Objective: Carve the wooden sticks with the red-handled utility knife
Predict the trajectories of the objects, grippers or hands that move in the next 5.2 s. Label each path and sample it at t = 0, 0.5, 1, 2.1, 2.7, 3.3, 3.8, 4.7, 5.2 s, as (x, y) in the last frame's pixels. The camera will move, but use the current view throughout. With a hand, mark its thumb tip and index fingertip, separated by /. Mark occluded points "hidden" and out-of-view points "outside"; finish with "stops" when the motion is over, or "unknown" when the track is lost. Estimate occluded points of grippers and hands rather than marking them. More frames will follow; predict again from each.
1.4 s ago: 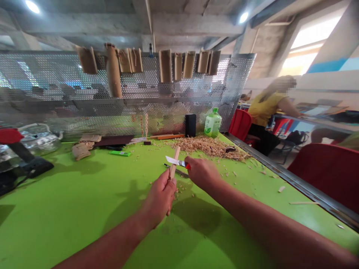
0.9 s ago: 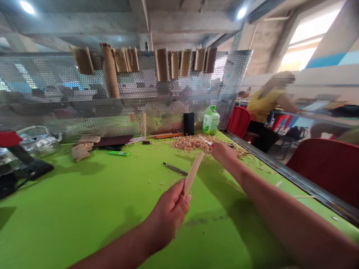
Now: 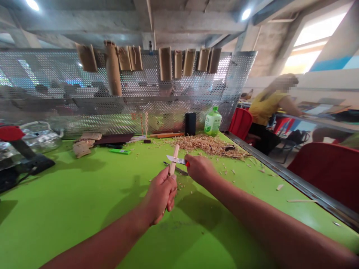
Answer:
flat wooden stick: (172, 171) (170, 170) (188, 179) (170, 171) (178, 174) (170, 169) (175, 170) (174, 168) (170, 167)
red-handled utility knife: (185, 162) (184, 162) (204, 148) (198, 150) (196, 150) (186, 161) (210, 148) (197, 154) (182, 167)
left hand: (179, 177)/(180, 177) (176, 175)/(177, 175) (186, 186)/(184, 178) (176, 176)/(177, 167) (180, 182)/(181, 170) (170, 169)/(176, 165) (176, 175)/(179, 164) (175, 175)/(178, 166) (174, 171)/(171, 176)
right hand: (190, 161)/(188, 163) (189, 163)/(186, 163) (208, 155)/(204, 154) (201, 154)/(197, 152) (201, 156)/(198, 156) (188, 162)/(185, 162) (207, 151)/(205, 152) (187, 154)/(188, 158) (186, 168)/(184, 170)

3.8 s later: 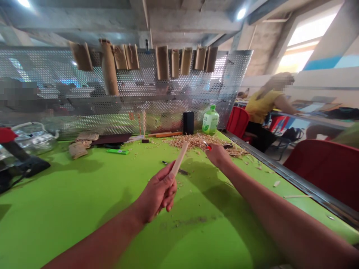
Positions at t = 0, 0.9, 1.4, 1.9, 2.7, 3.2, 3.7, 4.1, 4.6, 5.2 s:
flat wooden stick: (174, 170) (173, 168) (169, 166) (173, 166) (174, 168) (169, 166) (169, 162) (170, 162) (183, 171) (169, 166)
red-handled utility knife: (208, 147) (196, 153) (180, 166) (209, 146) (193, 154) (190, 156) (184, 162) (182, 166) (214, 145) (179, 168)
left hand: (175, 175)/(178, 163) (174, 174)/(177, 165) (173, 171)/(170, 175) (178, 175)/(178, 175) (179, 178)/(179, 176) (171, 170)/(172, 174) (175, 173)/(174, 168) (176, 172)/(172, 176) (181, 180)/(181, 180) (176, 173)/(173, 175)
right hand: (206, 150)/(204, 151) (186, 153)/(186, 157) (185, 167)/(183, 169) (209, 150)/(206, 149) (198, 153)/(196, 154) (191, 158)/(189, 159) (186, 165)/(184, 166) (184, 166)/(183, 168) (213, 150)/(210, 149) (182, 168)/(181, 171)

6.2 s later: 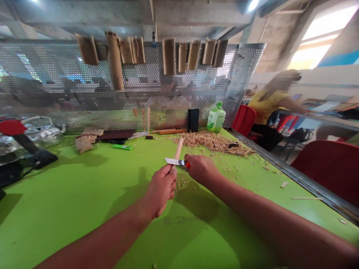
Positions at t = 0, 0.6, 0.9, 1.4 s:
red-handled utility knife: (185, 164) (192, 154) (186, 162) (209, 143)
right hand: (187, 163)/(186, 166) (195, 157)/(193, 157) (188, 162)/(188, 165) (211, 148)/(208, 147)

